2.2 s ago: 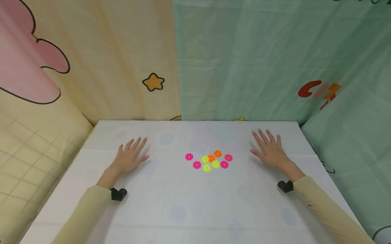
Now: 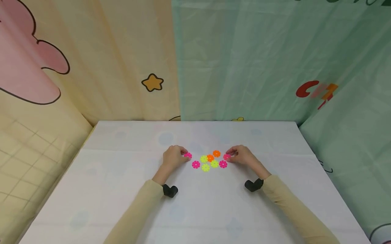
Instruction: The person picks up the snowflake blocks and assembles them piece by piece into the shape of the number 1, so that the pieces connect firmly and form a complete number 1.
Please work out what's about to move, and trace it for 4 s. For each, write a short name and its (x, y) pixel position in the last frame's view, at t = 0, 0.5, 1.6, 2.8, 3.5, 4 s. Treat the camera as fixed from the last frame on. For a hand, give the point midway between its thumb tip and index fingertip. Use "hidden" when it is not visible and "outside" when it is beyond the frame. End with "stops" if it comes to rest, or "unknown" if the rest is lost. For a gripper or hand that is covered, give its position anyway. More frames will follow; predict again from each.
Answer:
pink snowflake block: (188, 156) (189, 155) (195, 151) (204, 148) stops
pink snowflake block: (227, 157) (227, 156) (223, 149) (211, 144) stops
left hand: (187, 156) (188, 155) (193, 150) (202, 147) stops
right hand: (226, 157) (227, 157) (224, 149) (212, 143) stops

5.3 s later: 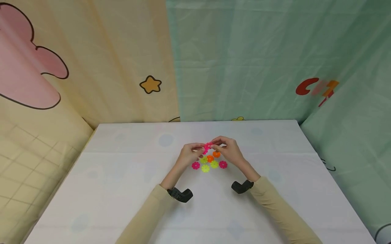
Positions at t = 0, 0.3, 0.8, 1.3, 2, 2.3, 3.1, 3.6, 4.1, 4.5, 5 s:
pink snowflake block: (205, 150) (205, 151) (203, 154) (200, 155) (195, 156) (196, 157) (197, 157) (200, 159) (203, 160) (205, 160) (206, 161)
pink snowflake block: (208, 146) (209, 146) (208, 146) (203, 148) (197, 148) (198, 149) (200, 150) (202, 151) (206, 152) stops
pink snowflake block: (223, 165) (223, 165) (223, 165) (223, 165) (223, 165) (222, 164) (223, 163) (219, 154) (216, 147) (214, 146) (212, 148)
left hand: (203, 148) (206, 149) (205, 149) (201, 150) (196, 150) (196, 151) (199, 152) (201, 154) (204, 155) (206, 156) (207, 157)
right hand: (209, 145) (210, 146) (210, 146) (212, 149) (222, 162) (221, 164) (222, 162) (219, 154) (216, 146) (214, 144) (211, 146)

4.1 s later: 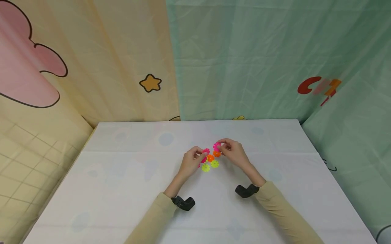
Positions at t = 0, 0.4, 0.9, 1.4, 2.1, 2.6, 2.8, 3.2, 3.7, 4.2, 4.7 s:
pink snowflake block: (203, 159) (205, 160) (206, 161) (203, 158) (197, 155) (196, 154) (197, 156) (195, 155) (192, 156) (193, 152) (191, 152)
pink snowflake block: (206, 152) (208, 153) (209, 154) (208, 153) (203, 151) (202, 151) (202, 152) (200, 152) (197, 152) (197, 149) (195, 149)
pink snowflake block: (217, 146) (215, 145) (212, 147) (212, 147) (208, 146) (208, 148) (207, 149) (205, 148) (203, 148) (201, 146) (199, 146)
left hand: (205, 155) (207, 155) (207, 157) (207, 155) (203, 153) (203, 152) (204, 153) (203, 151) (200, 152) stops
right hand: (216, 146) (214, 143) (211, 145) (211, 146) (208, 145) (209, 143) (210, 143) (209, 144) (214, 143) (217, 148) (216, 151)

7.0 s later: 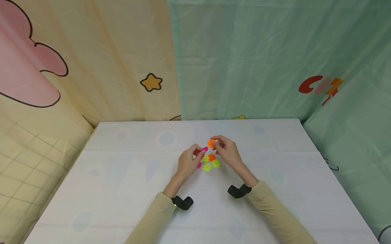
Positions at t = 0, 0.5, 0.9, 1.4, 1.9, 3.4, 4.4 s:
pink snowflake block: hidden hidden hidden hidden hidden (196, 155) (188, 153)
pink snowflake block: (198, 152) (199, 152) (199, 153) (199, 153) hidden (200, 153) (189, 150)
pink snowflake block: (205, 149) (205, 149) (205, 150) (206, 150) (206, 149) (203, 149) (192, 147)
orange snowflake block: (211, 144) (210, 144) (210, 144) (210, 146) (210, 145) (208, 147) (196, 144)
left hand: (203, 153) (204, 153) (204, 152) (205, 153) (206, 151) (204, 151) (194, 148)
right hand: (210, 142) (209, 142) (209, 143) (210, 145) (210, 144) (210, 144) (215, 155)

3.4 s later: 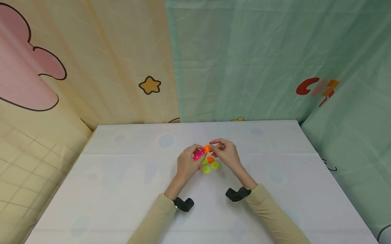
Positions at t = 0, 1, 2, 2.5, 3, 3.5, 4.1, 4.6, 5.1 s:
pink snowflake block: (195, 157) (187, 155) (186, 155) hidden hidden hidden hidden hidden hidden
pink snowflake block: (199, 155) (188, 152) (188, 152) (189, 155) hidden hidden hidden hidden hidden
pink snowflake block: (202, 151) (191, 149) (191, 150) (192, 153) (192, 153) (194, 156) hidden hidden (196, 156)
orange snowflake block: (207, 148) (195, 146) (196, 147) (197, 148) (199, 150) (200, 151) (202, 152) stops
yellow snowflake block: (215, 165) (215, 165) (215, 164) (216, 165) (218, 162) (216, 155) (210, 148) (207, 146) (206, 147)
left hand: (203, 152) (193, 149) (194, 150) (194, 152) (196, 152) (199, 154) (200, 155) stops
right hand: (209, 146) (214, 157) (212, 165) (215, 167) (216, 161) (214, 154) (209, 146) (206, 144) (205, 144)

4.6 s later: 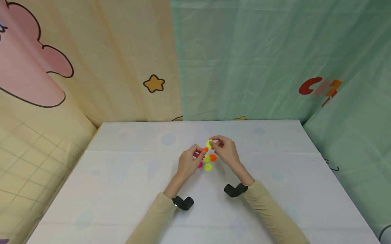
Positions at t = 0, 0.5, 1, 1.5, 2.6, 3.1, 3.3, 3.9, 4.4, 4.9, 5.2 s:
orange snowflake block: (205, 150) (205, 150) (205, 148) (204, 149) (201, 150) (199, 152) (197, 152) (194, 149) (196, 150) stops
yellow snowflake block: (210, 144) (209, 144) (207, 144) (206, 145) (205, 146) (203, 147) (202, 148) (198, 144) stops
left hand: (203, 153) (204, 153) (203, 152) (202, 152) (203, 150) (203, 151) (201, 151) (197, 147) stops
right hand: (209, 142) (208, 142) (206, 143) (206, 142) (207, 144) (205, 145) (207, 145) (209, 156) (208, 165) stops

